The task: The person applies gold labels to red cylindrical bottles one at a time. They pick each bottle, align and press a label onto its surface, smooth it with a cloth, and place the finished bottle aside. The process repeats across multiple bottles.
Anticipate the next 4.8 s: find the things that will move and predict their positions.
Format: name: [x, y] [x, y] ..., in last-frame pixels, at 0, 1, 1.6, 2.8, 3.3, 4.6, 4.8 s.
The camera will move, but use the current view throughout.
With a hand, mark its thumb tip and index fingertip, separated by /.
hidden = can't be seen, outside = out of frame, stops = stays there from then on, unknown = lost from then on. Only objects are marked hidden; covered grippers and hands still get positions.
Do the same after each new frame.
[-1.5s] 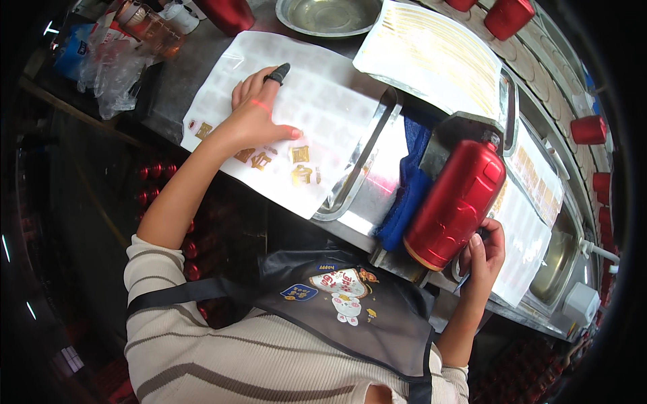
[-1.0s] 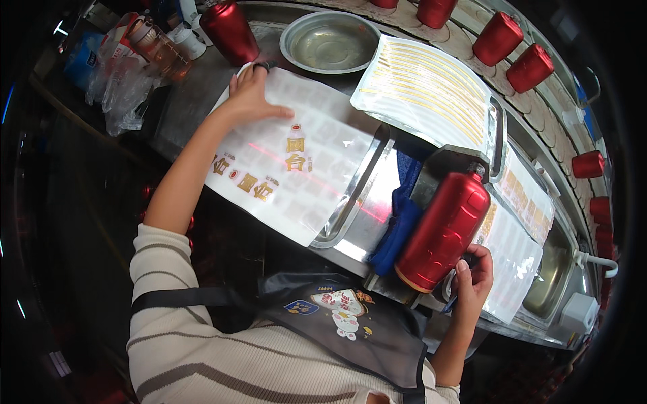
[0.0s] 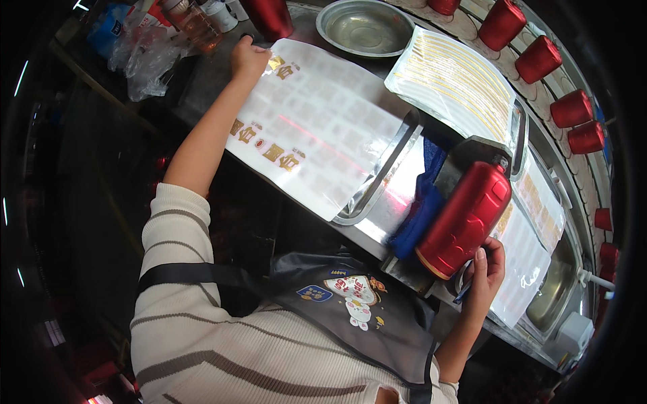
red cylindrical bottle: [465, 219] [465, 219] [467, 220] [478, 216] stops
gold Chinese-character label: [280, 68] [475, 210] [474, 214] [477, 212] [476, 212] [473, 217] [473, 216]
dark blue squeegee: [462, 290] [455, 286] [451, 273] [470, 263] [468, 264] [479, 245] [481, 244]
left hand: [270, 51]/[255, 50] [488, 186]/[505, 157] [490, 186]/[493, 167] [469, 235]/[460, 194] [466, 235]/[466, 183] [492, 178]/[480, 167] [493, 178]/[481, 165]
right hand: [478, 249]/[480, 240] [465, 248]/[487, 218] [470, 233]/[490, 210] [472, 230]/[498, 193] [469, 227]/[494, 189] [492, 189]/[498, 181] [498, 190]/[500, 181]

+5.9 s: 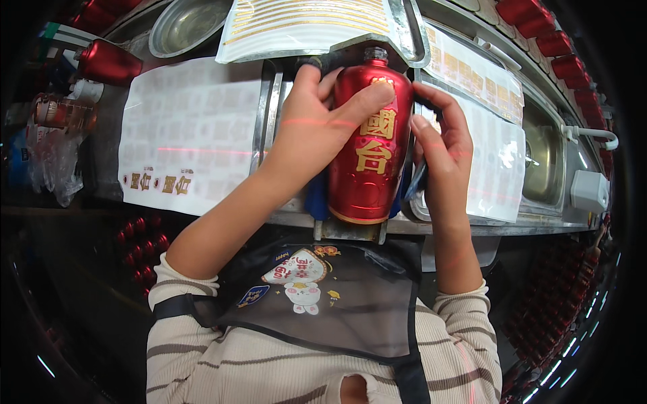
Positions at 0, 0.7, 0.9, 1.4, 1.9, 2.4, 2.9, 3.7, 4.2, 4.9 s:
dark blue squeegee: [414, 183] [398, 202] [395, 200] [392, 197] [401, 197] [403, 184] [398, 175] [405, 211] [401, 211] [449, 146]
left hand: [384, 88]/[351, 78] [368, 160]/[344, 121] [371, 162]/[346, 122] [371, 163]/[345, 127] [372, 167]/[343, 127] [365, 131]/[334, 120] [371, 86]/[350, 80] [360, 151]/[331, 129] [360, 154]/[334, 133] [368, 167]/[339, 119]
right hand: [416, 119]/[414, 90] [397, 143]/[416, 100] [384, 138]/[393, 82] [375, 138]/[385, 81] [389, 134]/[410, 84] [393, 114]/[410, 78] [381, 105]/[397, 78] [396, 144]/[409, 107] [393, 146]/[408, 106] [456, 138]/[453, 120]

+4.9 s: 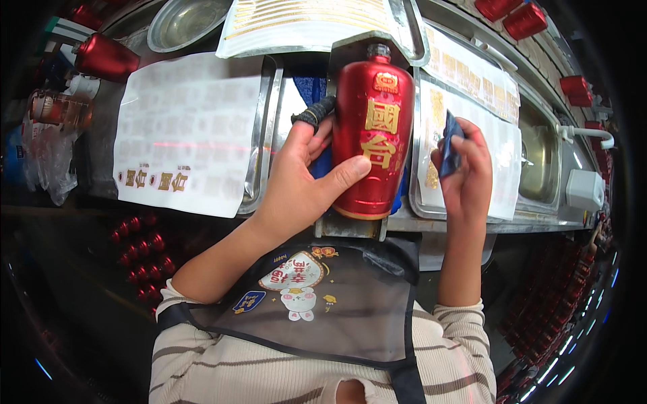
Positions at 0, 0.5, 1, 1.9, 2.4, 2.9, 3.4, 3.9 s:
dark blue squeegee: [449, 144] [413, 122] [385, 185] [418, 166] [421, 171] [389, 202] stops
left hand: [369, 164]/[339, 117] [370, 167]/[340, 119] [341, 146]/[337, 115] [360, 149]/[333, 106] [384, 192]/[361, 164] [366, 168]/[361, 135] [372, 139]/[331, 128] [369, 120]/[345, 105]
right hand: [456, 136]/[452, 119] [413, 109]/[423, 84] [395, 209]/[374, 193] [415, 155]/[437, 144] [432, 153]/[428, 142] [383, 148]/[409, 128] [384, 154]/[411, 133] [382, 154]/[408, 133]

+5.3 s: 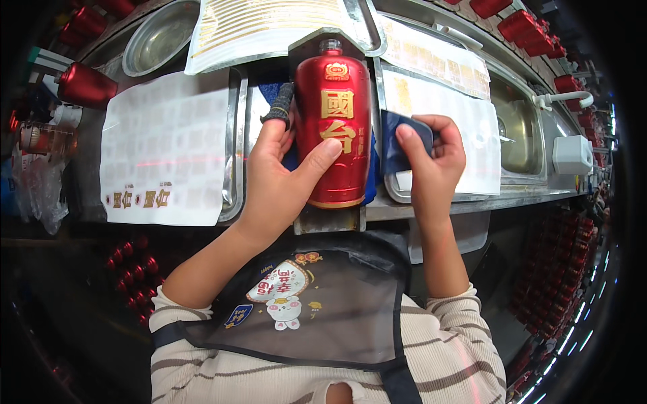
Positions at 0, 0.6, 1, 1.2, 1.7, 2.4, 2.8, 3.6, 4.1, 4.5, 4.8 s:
gold ornamental band label: [404, 99] [418, 141] [461, 129] [476, 133] [466, 128] [334, 172] [338, 171] [342, 173] stops
dark blue squeegee: [402, 141] [436, 173] [498, 163] [502, 164] [507, 192] [399, 229] [396, 224] [386, 216] stops
left hand: [343, 142]/[315, 114] [304, 144]/[287, 118] [283, 134]/[278, 112] [280, 137]/[278, 126] [330, 141]/[342, 92] [275, 176]/[265, 149] [281, 167]/[269, 130] [292, 155]/[286, 143] [316, 165]/[306, 124] stops
right hand: [390, 129]/[402, 119] [423, 144]/[446, 132] [487, 131]/[496, 135] [495, 135]/[499, 141] [503, 135]/[510, 135] [394, 177]/[404, 173] [391, 171]/[400, 168] [380, 165]/[388, 159] [362, 158]/[374, 133] [359, 162]/[373, 132] [365, 156]/[374, 131]

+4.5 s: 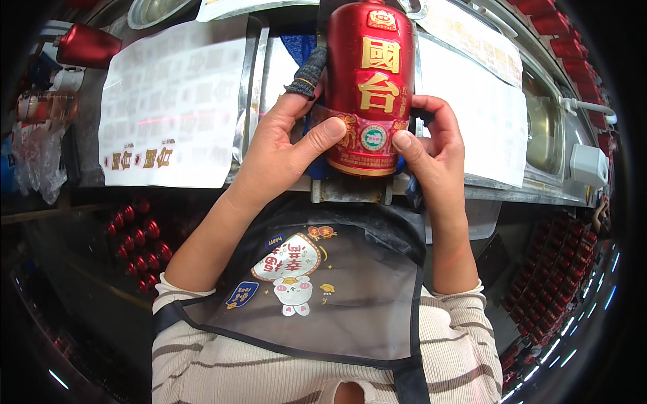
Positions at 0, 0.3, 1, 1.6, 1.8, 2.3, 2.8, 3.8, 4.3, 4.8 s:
dark blue squeegee: [413, 192] [414, 188] [415, 189] [417, 188] [416, 187] [406, 205] [411, 207] [442, 149] [427, 195] [417, 156]
left hand: [346, 124]/[337, 80] [344, 121]/[334, 82] [353, 137]/[331, 78] [368, 142]/[346, 92] [367, 140]/[345, 89] [349, 149]/[332, 93] [350, 147]/[338, 92] [368, 136]/[350, 93] [370, 147]/[355, 110] [352, 192]/[341, 161]
right hand: [394, 129]/[408, 100] [401, 123]/[409, 99] [399, 133]/[409, 100] [397, 131]/[407, 95] [399, 128]/[407, 95] [390, 148]/[409, 104] [399, 150]/[412, 104] [431, 136]/[449, 128] [409, 180]/[427, 169] [402, 166]/[408, 148]

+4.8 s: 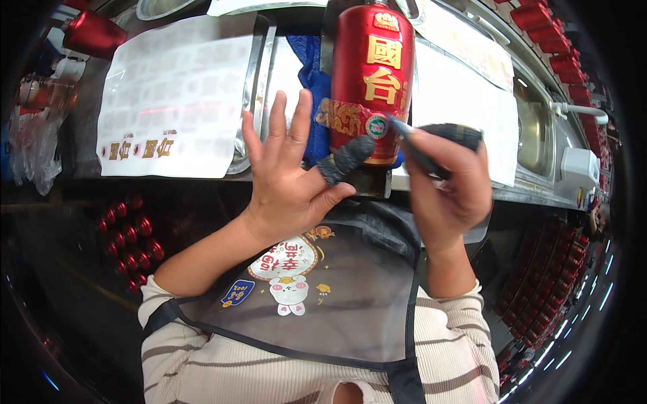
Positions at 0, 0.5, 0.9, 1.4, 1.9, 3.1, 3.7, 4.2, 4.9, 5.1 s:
gold Chinese-character label: [384, 60] [384, 59] [377, 57] [404, 57] hidden hidden hidden [400, 66] hidden hidden
gold ornamental band label: [375, 126] [374, 125] [365, 126] [385, 127] [390, 127] [391, 124] [381, 128] [376, 135] [365, 129] [369, 132]
dark blue squeegee: [418, 148] [402, 152] [404, 140] [428, 160] [422, 149] [366, 155] [419, 138] [389, 179] [419, 177] [400, 185]
left hand: [354, 185]/[342, 157] [349, 166]/[343, 94] [365, 171]/[331, 69] [363, 168]/[340, 72] [378, 125]/[343, 71] [306, 104]/[292, 57] [370, 164]/[377, 89] [350, 162]/[348, 92] [366, 162]/[325, 83] [367, 128]/[334, 82]
right hand: [402, 159]/[410, 140] [400, 152]/[415, 139] [414, 125]/[420, 115] [430, 145]/[436, 137] [416, 147]/[440, 137] [367, 191]/[359, 172] [408, 147]/[425, 129] [391, 169]/[408, 157] [419, 127]/[415, 128] [390, 125]/[398, 125]

